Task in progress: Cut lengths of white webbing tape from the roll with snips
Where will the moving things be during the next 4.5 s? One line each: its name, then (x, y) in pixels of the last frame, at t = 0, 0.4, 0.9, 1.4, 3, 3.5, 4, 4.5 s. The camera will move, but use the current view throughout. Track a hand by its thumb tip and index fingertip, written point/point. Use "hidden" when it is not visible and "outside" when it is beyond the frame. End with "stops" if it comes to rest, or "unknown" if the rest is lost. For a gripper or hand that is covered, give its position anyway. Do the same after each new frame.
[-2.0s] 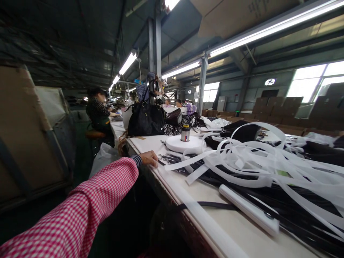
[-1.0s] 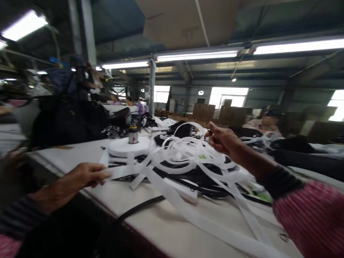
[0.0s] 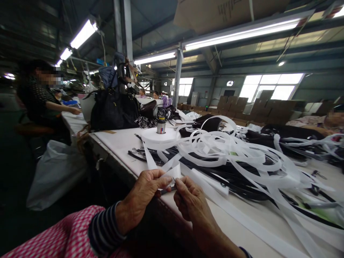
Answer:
small dark thread snips: (174, 186) (177, 186) (177, 182) (178, 181) (230, 116) (235, 206) (228, 194) (266, 136)
long white webbing tape: (171, 174) (171, 174) (169, 174) (169, 170) hidden (211, 199) (201, 195) (203, 208)
white webbing strip: (231, 210) (229, 210) (227, 210) (229, 211) (227, 125) (269, 170) (269, 170) hidden
right hand: (175, 176)/(176, 191) (176, 174)/(179, 187) (176, 170)/(180, 180) (177, 170)/(181, 181) (230, 119)/(228, 120) (227, 221)/(220, 211) (217, 200)/(219, 207) (261, 144)/(260, 142)

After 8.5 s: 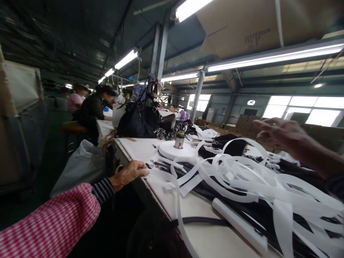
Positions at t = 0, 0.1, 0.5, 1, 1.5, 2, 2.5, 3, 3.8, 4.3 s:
small dark thread snips: hidden (221, 138) (181, 216) (182, 216) (181, 211) (180, 205) stops
long white webbing tape: (171, 182) (172, 183) (179, 189) (183, 194) stops
left hand: (152, 173)/(147, 174) (157, 175)/(152, 177) (176, 189)/(170, 192) (182, 195)/(175, 201) (181, 198)/(175, 202) (182, 197)/(177, 203) (184, 196)/(178, 201) (183, 196)/(175, 201) (183, 198)/(175, 204) (184, 200)/(176, 205)

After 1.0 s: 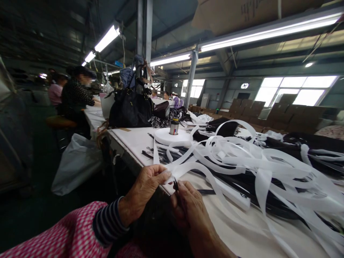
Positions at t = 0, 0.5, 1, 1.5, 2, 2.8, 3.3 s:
small dark thread snips: (177, 189) (176, 186) (176, 181) stops
right hand: (178, 179)/(176, 193) (176, 178)/(176, 190) (175, 173)/(178, 186) (176, 174)/(177, 185) (174, 176)/(176, 187) (175, 177)/(178, 189) (175, 175)/(179, 185)

